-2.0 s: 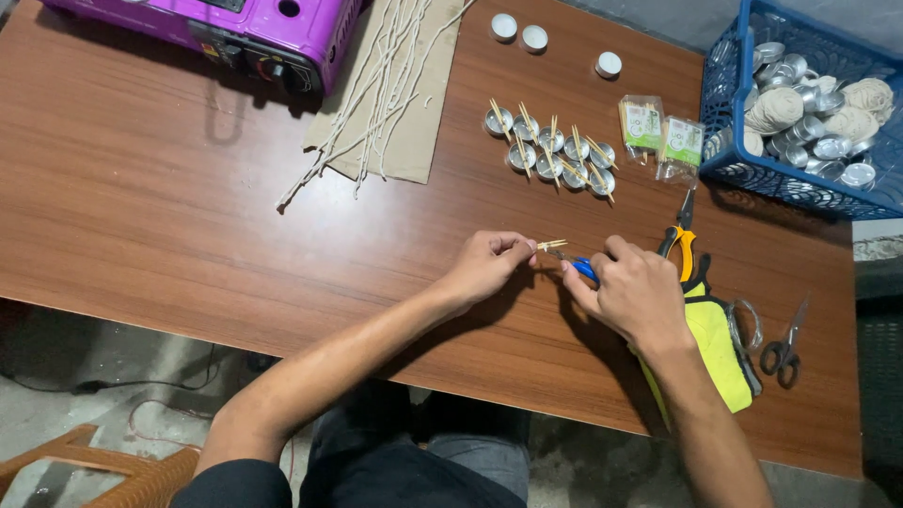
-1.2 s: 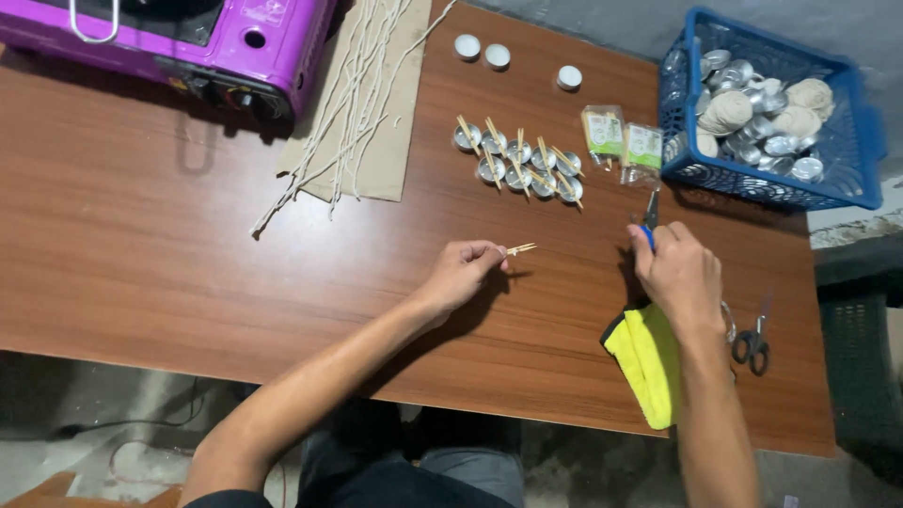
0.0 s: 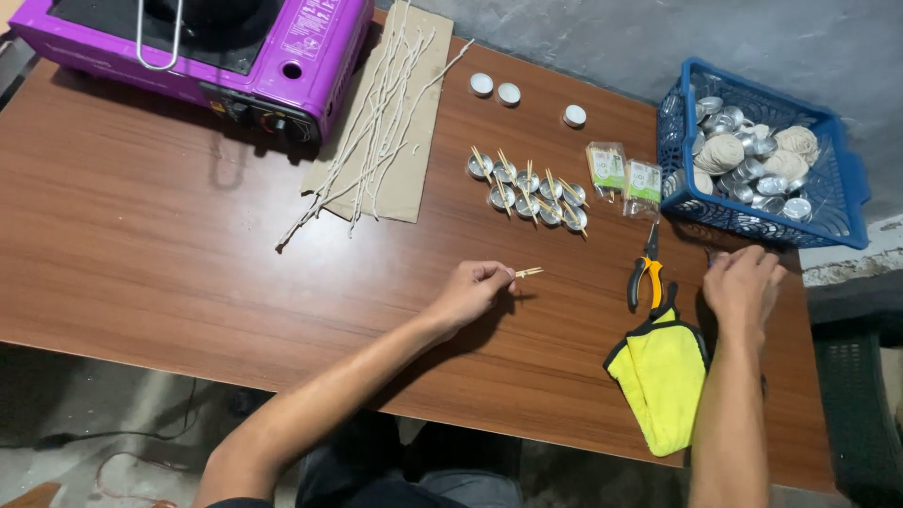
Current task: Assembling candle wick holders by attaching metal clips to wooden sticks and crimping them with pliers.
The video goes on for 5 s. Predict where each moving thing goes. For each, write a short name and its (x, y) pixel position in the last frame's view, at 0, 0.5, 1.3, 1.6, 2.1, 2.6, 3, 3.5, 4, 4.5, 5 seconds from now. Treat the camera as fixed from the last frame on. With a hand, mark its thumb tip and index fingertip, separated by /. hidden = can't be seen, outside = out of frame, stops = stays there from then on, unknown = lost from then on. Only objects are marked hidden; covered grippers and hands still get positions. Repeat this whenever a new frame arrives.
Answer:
left hand: (515, 270)/(517, 292) (508, 271)/(507, 287) (505, 271)/(504, 289) (508, 270)/(505, 286) (508, 273)/(504, 291) (514, 278)/(504, 290) (520, 286)/(511, 298) (520, 285)/(510, 301) (521, 287)/(510, 304) (519, 274)/(522, 297) (503, 256)/(496, 278)
right hand: (727, 255)/(740, 259) (524, 276)/(518, 268) (522, 281)/(520, 274) (524, 280)/(524, 272) (530, 277)/(529, 272) (530, 282)/(528, 277) (531, 281)/(528, 283) (530, 286)/(528, 286) (532, 288)/(532, 288) (534, 281)/(532, 285) (637, 269)/(666, 285)

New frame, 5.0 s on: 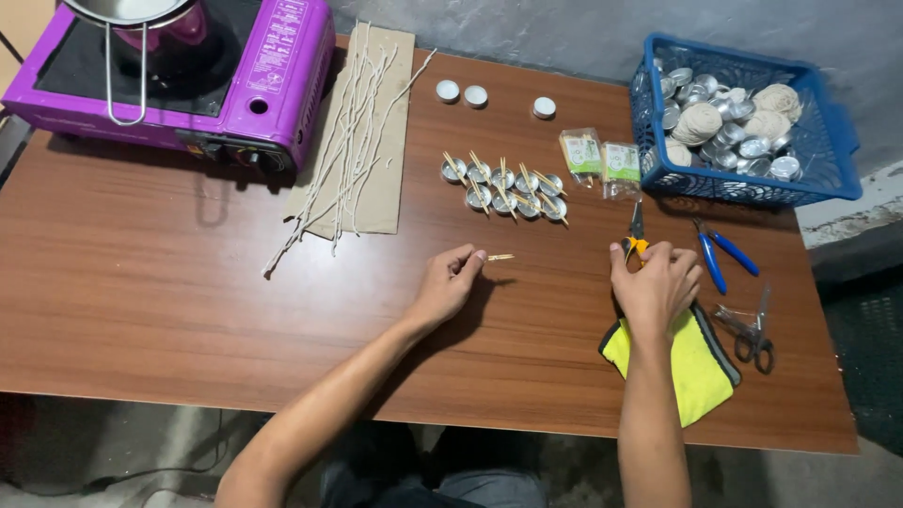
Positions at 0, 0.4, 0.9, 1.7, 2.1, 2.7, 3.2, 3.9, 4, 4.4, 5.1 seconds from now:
wooden stick pair with wick: (497, 257) (494, 255) (495, 261) (504, 272) (506, 275) (504, 278) (501, 273) stops
yellow and black needle-nose pliers: (636, 246) (633, 245) (582, 306) (527, 328) (526, 328) (519, 329) (516, 325) (514, 321) stops
left hand: (480, 255)/(476, 277) (476, 252)/(468, 277) (478, 258)/(467, 285) (491, 271)/(480, 296) (493, 274)/(484, 298) (491, 274)/(481, 297) (486, 268)/(484, 295) (484, 265)/(482, 292) (485, 266)/(480, 293) (487, 267)/(479, 295) (482, 262)/(475, 291)
right hand: (618, 250)/(649, 263) (626, 255)/(638, 264) (598, 330)/(592, 337) (549, 349)/(518, 360) (547, 345)/(520, 361) (536, 330)/(509, 346) (529, 327)/(511, 348) (528, 328)/(501, 326) (526, 328)/(501, 326) (526, 328)/(501, 324) (526, 323)/(517, 343)

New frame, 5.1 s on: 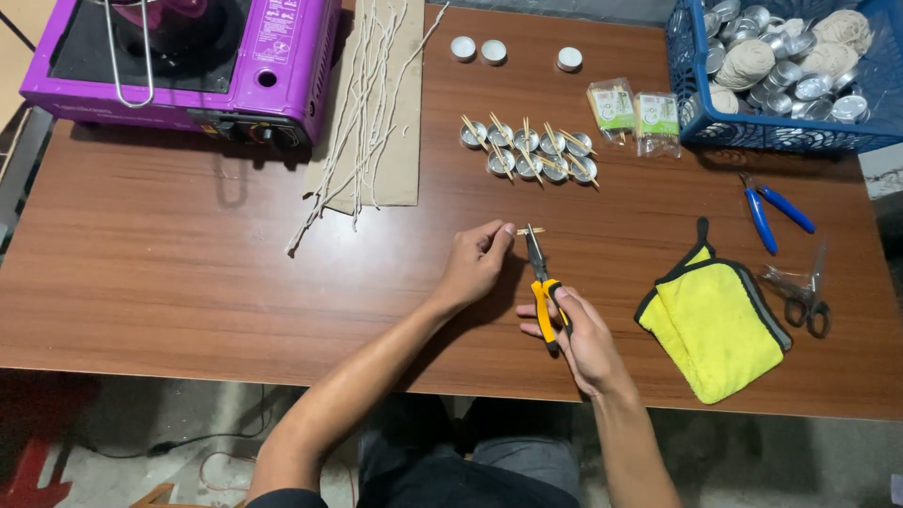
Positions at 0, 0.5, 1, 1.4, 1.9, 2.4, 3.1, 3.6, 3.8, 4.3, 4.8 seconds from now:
wooden stick pair with wick: (526, 231) (507, 214) (513, 221) (518, 229) (520, 233) (521, 234) stops
yellow and black needle-nose pliers: (543, 285) (571, 269) (597, 218) (581, 238) (578, 244) stops
left hand: (510, 227)/(503, 257) (492, 210)/(489, 241) (496, 215)/(491, 241) (506, 223)/(500, 247) (506, 224)/(498, 250) (506, 225)/(498, 251) (509, 229)/(503, 252) stops
right hand: (558, 289)/(548, 310) (589, 275)/(588, 301) (587, 239)/(612, 241) (572, 260)/(596, 260) (571, 262)/(594, 265) (570, 262)/(592, 266) (574, 262)/(603, 267) (564, 270)/(587, 229) (565, 267)/(588, 230) (568, 261)/(590, 234) (568, 260)/(589, 230)

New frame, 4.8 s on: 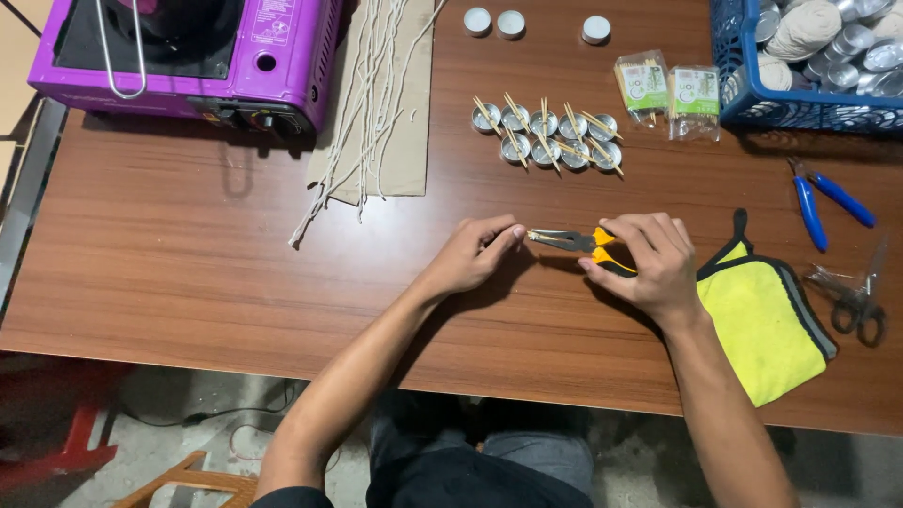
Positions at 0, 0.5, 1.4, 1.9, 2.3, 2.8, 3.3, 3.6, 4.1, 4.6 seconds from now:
yellow and black needle-nose pliers: (598, 244) (606, 246) (607, 246) (628, 244) (621, 229) (621, 237) (621, 242) stops
right hand: (582, 258)/(605, 226) (592, 260)/(612, 224) (595, 255)/(613, 224) (614, 260)/(646, 230) (602, 245)/(629, 210) (603, 249)/(626, 218) (605, 256)/(623, 223) stops

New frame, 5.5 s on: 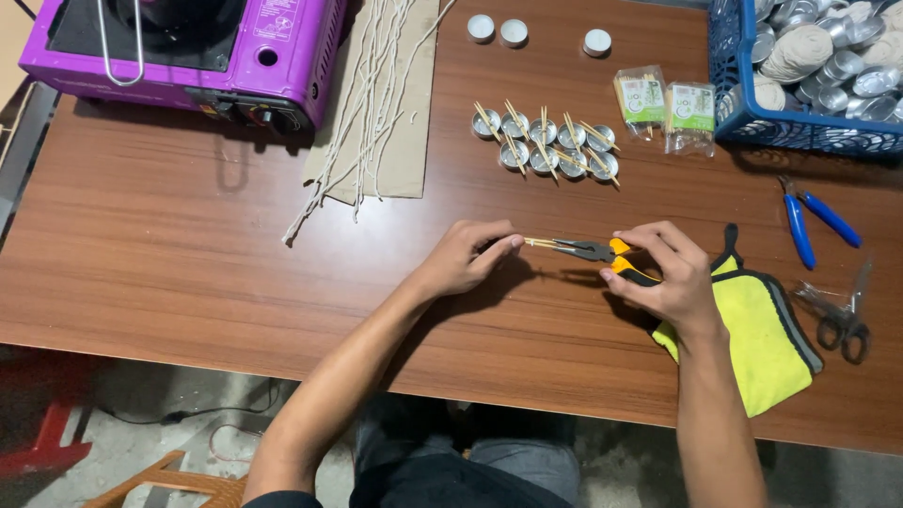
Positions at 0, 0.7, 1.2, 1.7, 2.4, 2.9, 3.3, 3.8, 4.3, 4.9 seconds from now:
wooden stick pair with wick: (536, 241) (538, 248) (516, 211) stops
yellow and black needle-nose pliers: (617, 254) (617, 256) (624, 234) (622, 236) (635, 220) (657, 224) stops
left hand: (519, 238)/(510, 256) (519, 241)/(515, 259) (496, 209)/(496, 236) (497, 214)/(496, 236) stops
right hand: (599, 269)/(615, 236) (602, 270)/(616, 237) (613, 246)/(634, 222) (607, 254)/(623, 212) (645, 223)/(636, 206) (585, 204)/(587, 193) (588, 277)/(588, 275) (644, 425)/(647, 425) (677, 320)/(676, 335) (837, 215)/(857, 204)

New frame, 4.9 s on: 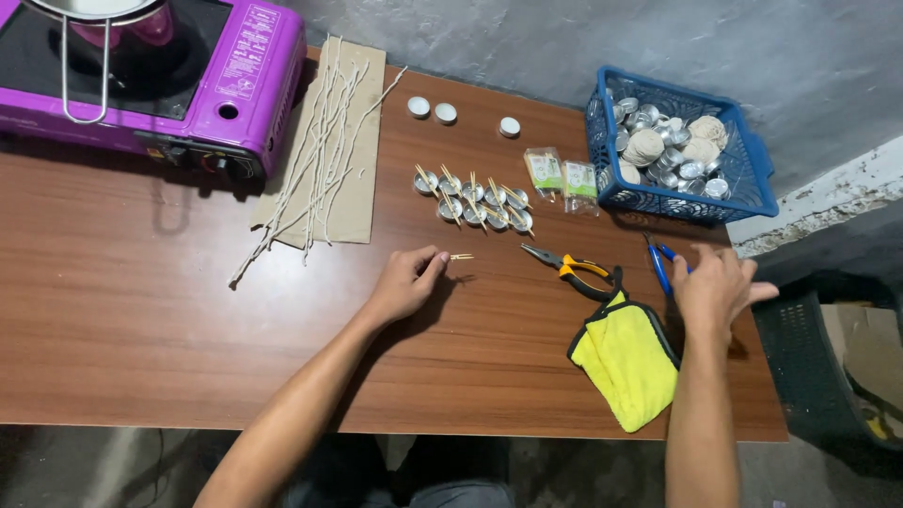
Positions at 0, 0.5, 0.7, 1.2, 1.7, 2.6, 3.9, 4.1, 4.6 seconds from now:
wooden stick pair with wick: (457, 257) (458, 256) (471, 260) (473, 269) stops
left hand: (446, 255)/(439, 276) (445, 256)/(441, 276) (460, 260)/(459, 279) (464, 269)/(463, 285) (462, 265)/(460, 287) (456, 288)/(458, 285) (457, 287)/(456, 292) stops
right hand: (685, 259)/(696, 251) (620, 226)/(621, 224) (609, 236)/(607, 233) (480, 273)/(471, 266) (480, 273)/(474, 270) (481, 278)/(474, 273) (509, 265)/(507, 251) (627, 222)/(622, 214) (648, 228)/(646, 221)

